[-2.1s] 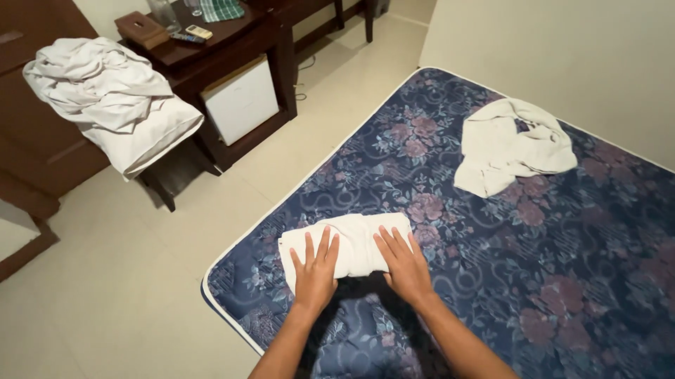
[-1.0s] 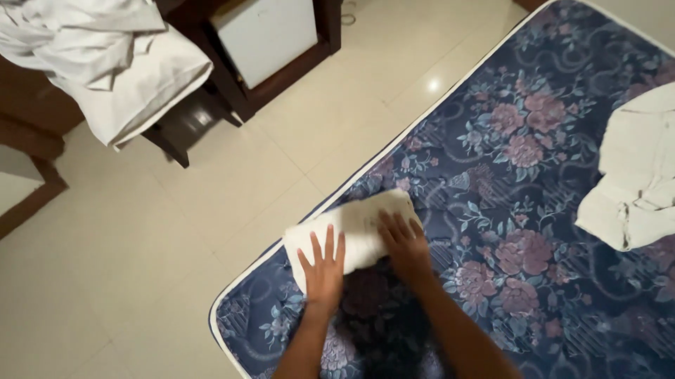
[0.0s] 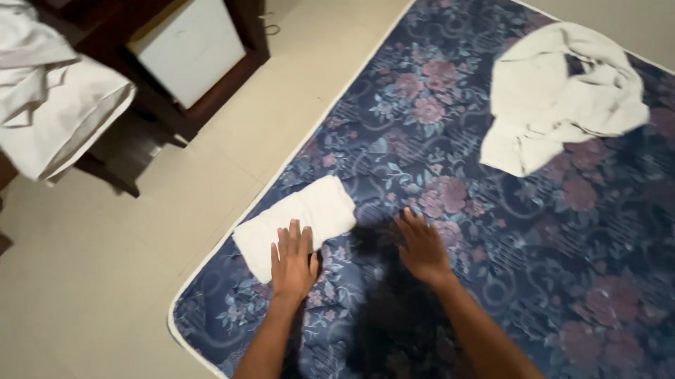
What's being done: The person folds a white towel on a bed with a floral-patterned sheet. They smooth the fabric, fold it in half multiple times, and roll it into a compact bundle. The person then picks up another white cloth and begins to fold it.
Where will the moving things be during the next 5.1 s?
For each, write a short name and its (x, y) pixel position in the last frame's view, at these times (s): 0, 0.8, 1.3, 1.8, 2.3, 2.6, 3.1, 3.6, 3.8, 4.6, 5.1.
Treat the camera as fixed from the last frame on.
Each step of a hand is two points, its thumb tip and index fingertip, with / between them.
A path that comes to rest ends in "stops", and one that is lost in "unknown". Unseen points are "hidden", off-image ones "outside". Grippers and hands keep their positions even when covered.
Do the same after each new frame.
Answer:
loose white towel: (557, 95) (557, 95) (557, 95) (556, 84) (567, 91) (558, 88) (533, 99) (518, 205) (527, 288) outside outside
left hand: (314, 256)/(305, 227) (387, 200)/(395, 173) (440, 190)/(451, 161) (450, 194)/(460, 169) (442, 221)/(448, 195) (433, 227)/(439, 202) (413, 236)/(410, 211) (395, 275)/(399, 267) (388, 294)/(394, 283) (334, 314)/(342, 304) (354, 335)/(356, 309)
right hand: (401, 250)/(398, 218) (460, 218)/(476, 198) (471, 182)/(483, 162) (472, 180)/(476, 169) (469, 201)/(467, 195) (457, 214)/(456, 206) (425, 230)/(427, 219) (408, 285)/(406, 268) (401, 300)/(398, 283) (387, 326)/(388, 314) (364, 331)/(366, 324)

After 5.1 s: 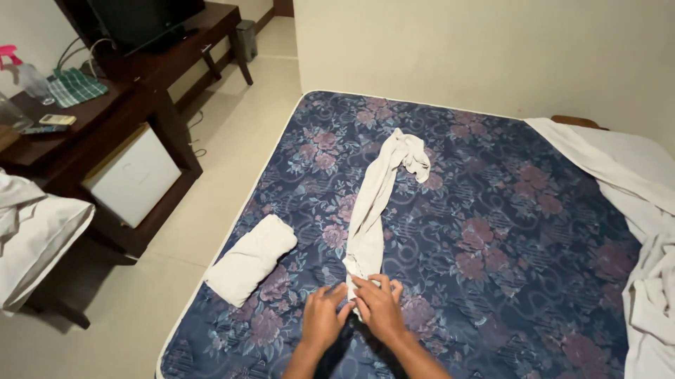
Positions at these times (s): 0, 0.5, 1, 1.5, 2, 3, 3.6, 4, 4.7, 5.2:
loose white towel: (374, 200) (359, 209) (356, 234) (366, 250) (384, 265) (456, 299) (463, 298) (464, 300) (478, 305) (467, 305)
left hand: (351, 307)/(345, 290) (332, 311)/(334, 305) (341, 324)/(337, 308) (354, 332)/(355, 318) (396, 356)/(400, 347) (513, 372)/(513, 359) (519, 373)/(525, 363) (494, 364)/(496, 353) outside/(519, 370) (457, 354)/(459, 349)
right hand: (356, 301)/(356, 294) (361, 306)/(357, 295) (354, 324)/(351, 315) (374, 353)/(370, 344) (402, 356)/(401, 344) outside/(531, 375) (539, 361)/(534, 355) (564, 352)/(563, 337) outside outside

